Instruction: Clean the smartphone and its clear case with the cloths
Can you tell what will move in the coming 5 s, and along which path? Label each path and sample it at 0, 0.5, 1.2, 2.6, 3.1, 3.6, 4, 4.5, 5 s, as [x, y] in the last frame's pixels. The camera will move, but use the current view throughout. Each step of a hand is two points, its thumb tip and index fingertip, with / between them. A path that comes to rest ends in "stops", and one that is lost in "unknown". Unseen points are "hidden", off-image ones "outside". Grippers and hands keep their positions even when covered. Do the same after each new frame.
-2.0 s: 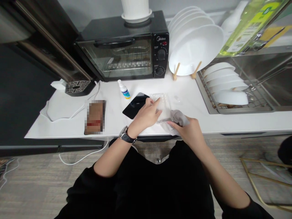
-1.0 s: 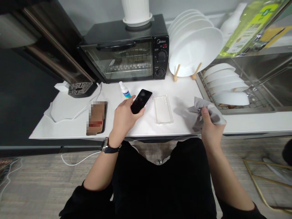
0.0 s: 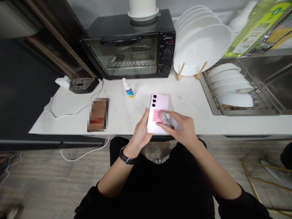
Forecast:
pink smartphone: [158, 113] [157, 112] [154, 110] [155, 110] [154, 107] [154, 113] [154, 114] [153, 106] [154, 110]
light gray cleaning cloth: [169, 120] [188, 110] [205, 90] [159, 107] [153, 119] [162, 107] [161, 106] [152, 118] [160, 112]
small pink sticky note: [158, 116] [171, 104] [190, 88] stops
left hand: [149, 107]/[162, 107] [147, 106]/[160, 104] [143, 103]/[159, 102] [149, 103]/[158, 102] [148, 104]/[159, 103] [151, 107]/[159, 104] [151, 106]/[159, 104] [148, 102]/[158, 100] [150, 105]/[158, 102]
right hand: [158, 123]/[161, 113] [177, 104]/[183, 114] [198, 91]/[196, 93] [142, 136]/[152, 100] [141, 146]/[147, 111] [144, 135]/[151, 102] [145, 136]/[151, 100] [145, 146]/[147, 106] [147, 138]/[150, 102]

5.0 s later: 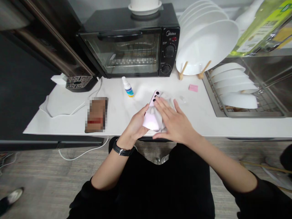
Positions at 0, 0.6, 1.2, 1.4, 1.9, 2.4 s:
pink smartphone: [155, 111] [158, 107] [157, 109] [158, 106] [158, 113] [160, 110]
light gray cleaning cloth: [161, 113] [155, 122] [162, 104] [154, 114] [161, 106] [156, 113]
left hand: [150, 105]/[159, 102] [151, 104]/[161, 104] [153, 102]/[162, 99] [156, 104]/[165, 101] [155, 102]/[163, 108] [150, 97]/[167, 102]
right hand: [147, 141]/[151, 103] [144, 148]/[151, 108] [145, 130]/[158, 96] [144, 136]/[153, 99] [150, 137]/[151, 101] [152, 141]/[151, 103]

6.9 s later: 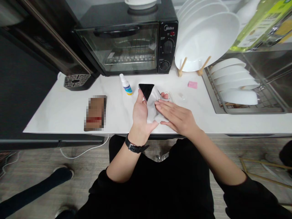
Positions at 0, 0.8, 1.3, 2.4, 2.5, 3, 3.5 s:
pink smartphone: [150, 102] [156, 90] [162, 97] [158, 103] [158, 103] [154, 112] [153, 111]
light gray cleaning cloth: [155, 105] [178, 100] [168, 91] [154, 109] [156, 102] [159, 99] [156, 99]
left hand: [145, 85]/[163, 89] [153, 86]/[148, 81] [160, 90]/[164, 88] unknown
right hand: [159, 122]/[154, 108] [182, 106]/[182, 94] [154, 121]/[160, 89] [142, 136]/[149, 97] [144, 129]/[150, 93] [147, 121]/[161, 83] [147, 121]/[161, 81]

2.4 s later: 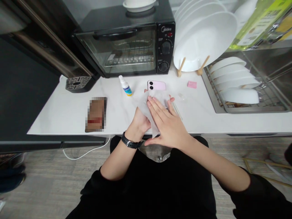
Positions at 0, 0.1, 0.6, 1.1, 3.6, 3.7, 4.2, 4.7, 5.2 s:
pink smartphone: [157, 103] [157, 103] [153, 112] [152, 112] [152, 110] [152, 111] [149, 110] [148, 110] [152, 110]
light gray cleaning cloth: [153, 109] [155, 102] [158, 99] [155, 99] [154, 102] [154, 99] [144, 117] [148, 121] [157, 108]
right hand: [141, 136]/[147, 97] [143, 130]/[149, 93] [146, 121]/[159, 83] [146, 121]/[159, 81] [139, 138]/[144, 109] [138, 135]/[145, 105] [141, 164]/[139, 124] [146, 163]/[145, 126] [149, 146]/[151, 116]

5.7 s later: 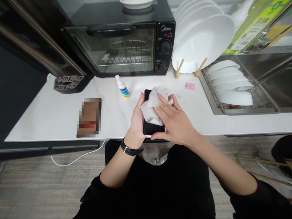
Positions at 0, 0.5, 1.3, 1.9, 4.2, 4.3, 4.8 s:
pink smartphone: [154, 113] [156, 116] [153, 112] [147, 102] hidden [149, 121] [156, 110]
light gray cleaning cloth: [155, 106] [153, 108] [155, 103] [154, 121] [154, 102] [155, 108] [165, 95]
left hand: [144, 92]/[159, 88] [149, 94]/[163, 88] [144, 91]/[155, 86] [141, 87]/[151, 78] unknown
right hand: [144, 144]/[147, 113] [142, 150]/[146, 115] [142, 125]/[151, 100] [152, 129]/[150, 111] [158, 104]/[144, 95] [161, 102]/[148, 96] [167, 93]/[166, 93]

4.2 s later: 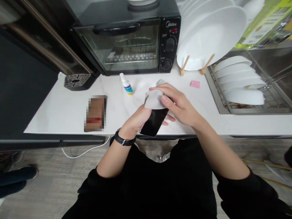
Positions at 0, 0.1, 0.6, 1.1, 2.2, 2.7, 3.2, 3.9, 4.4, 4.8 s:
pink smartphone: hidden [151, 117] [158, 107] [160, 101] [158, 106] [155, 98] [152, 98] [148, 97] [144, 97] [150, 101]
light gray cleaning cloth: [156, 99] [158, 105] [168, 92] [173, 84] [163, 86] [170, 111] [169, 121] [170, 119] [154, 107] [148, 108]
right hand: [160, 101]/[147, 92] [163, 99]/[150, 93] [170, 90]/[169, 90] [175, 87]/[167, 88] [151, 118]/[152, 92] [163, 110]/[159, 103] [175, 106]/[157, 100] [162, 109]/[156, 112] [158, 117]/[154, 110] [146, 131]/[145, 104]

